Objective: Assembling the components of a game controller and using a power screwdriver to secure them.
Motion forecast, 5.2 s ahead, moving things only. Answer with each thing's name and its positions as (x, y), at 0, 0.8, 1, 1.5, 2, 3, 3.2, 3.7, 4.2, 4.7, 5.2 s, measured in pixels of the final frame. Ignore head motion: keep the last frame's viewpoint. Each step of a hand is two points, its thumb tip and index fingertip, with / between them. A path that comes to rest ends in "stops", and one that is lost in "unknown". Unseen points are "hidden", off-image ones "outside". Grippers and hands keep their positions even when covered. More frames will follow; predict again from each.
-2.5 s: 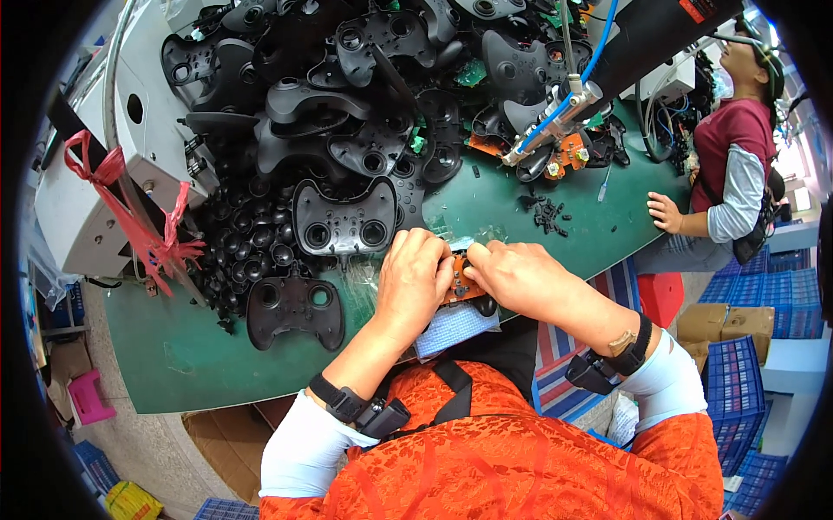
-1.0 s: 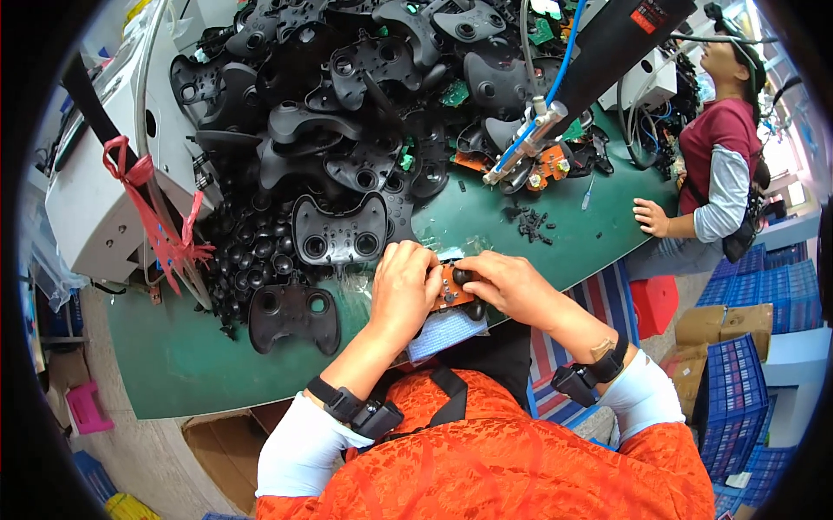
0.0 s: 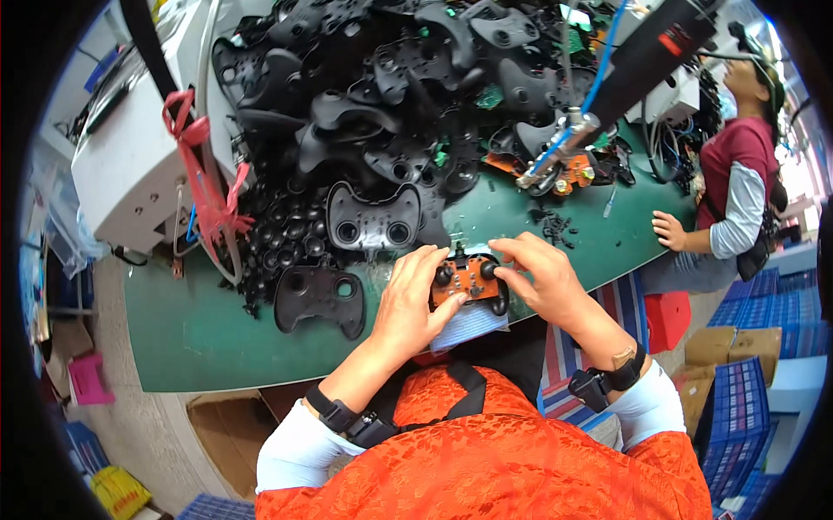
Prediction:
controller body with orange circuit board: (466, 279) (447, 292) (448, 293) (448, 295) (446, 295) (461, 287) stops
black controller front shell: (319, 295) (319, 295) (319, 295) (319, 295) (319, 295) (319, 295) (305, 302) (272, 296) (528, 195) (568, 251) (551, 262)
black controller front shell: (374, 218) (374, 218) (374, 218) (374, 218) (374, 218) (374, 218) (374, 218) (374, 218) (353, 224) (388, 238) (377, 245)
black thumbstick cap: (442, 276) (437, 283) (437, 281) (434, 282) (427, 285) (449, 282) stops
left hand: (458, 296)/(443, 253) (440, 296)/(435, 261) (441, 296)/(435, 260) (446, 298)/(437, 260) (448, 296)/(434, 259) (413, 314)/(403, 282) (292, 311)/(262, 293) (297, 279)/(316, 274) (449, 243)/(444, 230) (470, 275)/(479, 264) (425, 262)/(435, 242)
right hand: (492, 280)/(487, 253) (454, 291)/(449, 276) (453, 287)/(447, 272) (453, 290)/(448, 277) (451, 291)/(447, 278) (532, 269)/(544, 261) (544, 280)/(550, 275) (459, 272)/(443, 239) (586, 196)/(572, 177) (605, 250)/(597, 243) (585, 255)/(576, 250)

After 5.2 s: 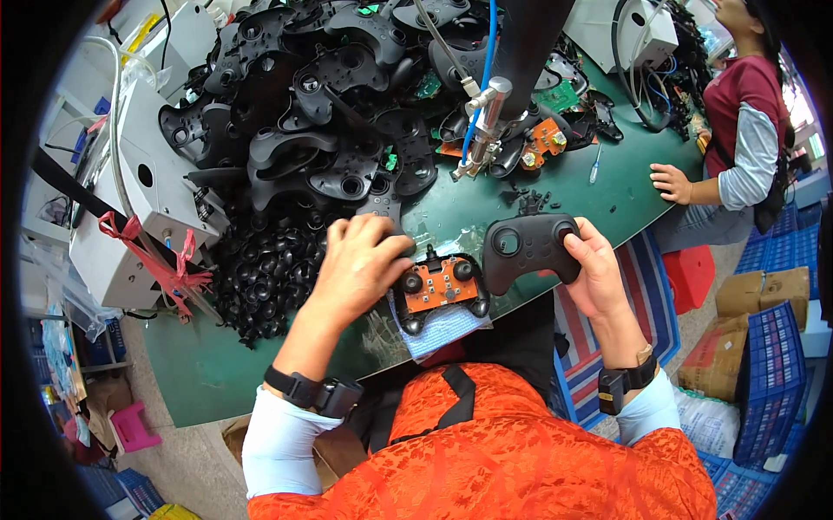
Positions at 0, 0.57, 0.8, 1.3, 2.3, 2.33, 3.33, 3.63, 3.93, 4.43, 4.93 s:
controller body with orange circuit board: (439, 286) (439, 286) (440, 288) (441, 285) (450, 309) (450, 309) (450, 309) (454, 288) (452, 289) (454, 289) (445, 272)
black controller front shell: (534, 246) (536, 244) (538, 245) (531, 244) (454, 286) (453, 286) (440, 312) (436, 326) (436, 325) (437, 324) (446, 311)
black controller front shell: (344, 260) (327, 274) stops
left hand: (401, 265)/(406, 243) (440, 270)/(462, 260) (436, 271)/(452, 260) (422, 263)/(423, 254) (424, 327)/(411, 284) (425, 329)/(408, 283) (433, 347)/(415, 273) (420, 352)/(414, 288) (423, 350)/(418, 286) (426, 351)/(418, 286) (435, 342)/(422, 279)
right hand: (570, 233)/(561, 228) (575, 234)/(566, 229) (575, 235)/(567, 231) (569, 235)/(561, 230) (481, 266)/(483, 250) (481, 267)/(483, 250) (464, 321)/(454, 273) (461, 265)/(459, 251) (451, 267)/(449, 260) (452, 272)/(441, 248) (482, 290)/(479, 246)

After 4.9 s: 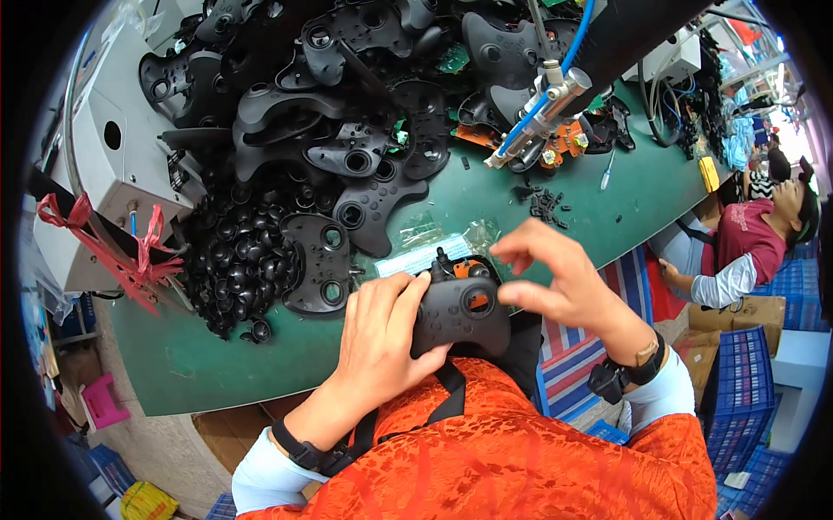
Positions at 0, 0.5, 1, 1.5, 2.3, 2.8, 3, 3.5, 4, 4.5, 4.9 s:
controller body with orange circuit board: (456, 273) (460, 291) (450, 296) (450, 296) (436, 297) (433, 297) (433, 297) (430, 297) (430, 300) (427, 294) (419, 298)
black controller front shell: (450, 315) (452, 288) (448, 292) (450, 291) (434, 291) (434, 291) (434, 291) (431, 291) (431, 294) (428, 288) (417, 293)
black thumbstick cap: hidden (473, 277) (475, 278) (477, 275) hidden hidden hidden hidden hidden (465, 281) (448, 288)
black thumbstick cap: (426, 292) (422, 292) (418, 293) (421, 295) (439, 275) (449, 273) (448, 270) (446, 270) (443, 278) (401, 286) (382, 301)
left hand: (431, 344)/(427, 277) (442, 329)/(424, 260) (430, 340)/(400, 271) (436, 339)/(403, 276) (417, 327)/(398, 265) (423, 320)/(408, 280) (424, 321)/(409, 280) (427, 319)/(407, 274) (433, 302)/(418, 273) (401, 311)/(390, 274) (395, 322)/(376, 283)
right hand: (496, 297)/(496, 247) (489, 312)/(483, 262) (487, 325)/(476, 257) (484, 317)/(475, 256) (462, 326)/(459, 263) (456, 324)/(455, 263) (457, 320)/(453, 264) (457, 318)/(451, 262) (456, 325)/(449, 271) (475, 288)/(484, 236) (454, 321)/(446, 268)

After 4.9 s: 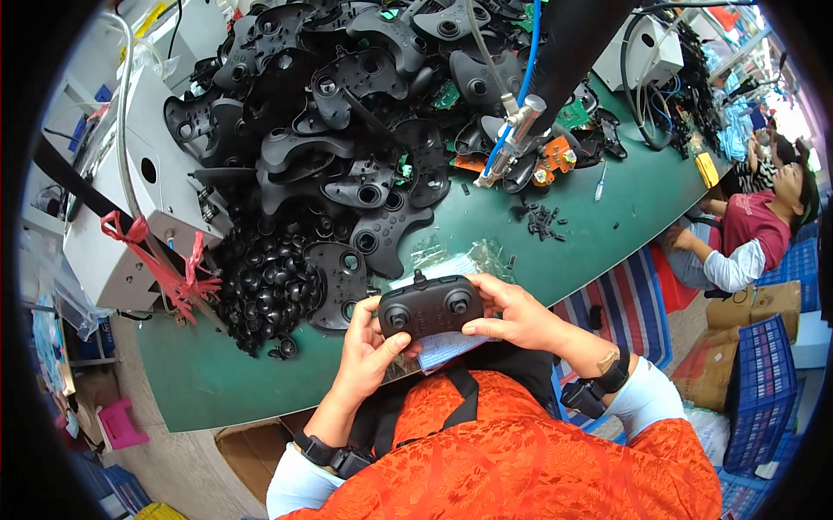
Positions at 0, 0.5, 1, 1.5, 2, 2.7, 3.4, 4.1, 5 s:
controller body with orange circuit board: (431, 312) (435, 327) (438, 328) (439, 325) (438, 320) (429, 316) (438, 301) (443, 295) (441, 309)
black controller front shell: (429, 308) (435, 312) (438, 316) (441, 313) (438, 309) (427, 312) (438, 295) (443, 289) hidden
black thumbstick cap: (458, 303) hidden hidden hidden hidden (446, 299) (463, 277) (468, 271) hidden
black thumbstick cap: (398, 317) hidden hidden hidden hidden hidden (408, 287) (412, 281) hidden
left hand: (410, 335)/(392, 302) (427, 353)/(416, 297) (434, 342)/(431, 310) (426, 333)/(434, 311) (425, 330)/(424, 300) (416, 298)/(417, 281) (412, 305)/(412, 286) (415, 295)/(414, 275) (442, 285)/(442, 257)
right hand: (464, 331)/(454, 285) (470, 341)/(458, 304) (468, 338)/(454, 307) (466, 339)/(454, 307) (458, 330)/(445, 301) (462, 321)/(449, 288) (474, 299)/(462, 278) (481, 291)/(468, 284) (483, 350)/(454, 339)

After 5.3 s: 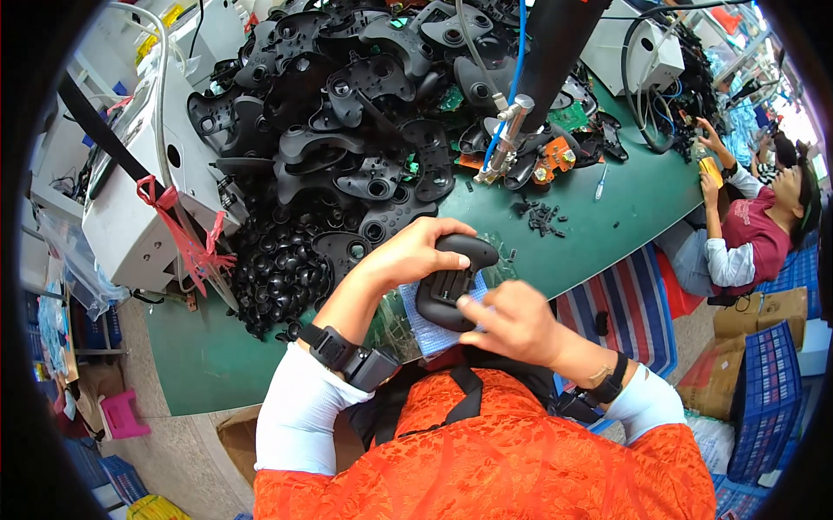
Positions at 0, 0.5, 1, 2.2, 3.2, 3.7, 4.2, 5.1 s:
left hand: (470, 264)/(478, 238) (476, 288)/(491, 251) (444, 279)/(430, 246) (462, 315)/(462, 284) (457, 304)/(452, 256) (459, 305)/(449, 254) (458, 301)/(446, 254) (456, 296)/(449, 248)
right hand: (476, 323)/(471, 292) (488, 286)/(497, 258) (465, 275)/(448, 248) (486, 256)/(488, 233) (474, 283)/(473, 243) (474, 285)/(476, 245) (519, 85)/(580, 19) (518, 70)/(534, 26)

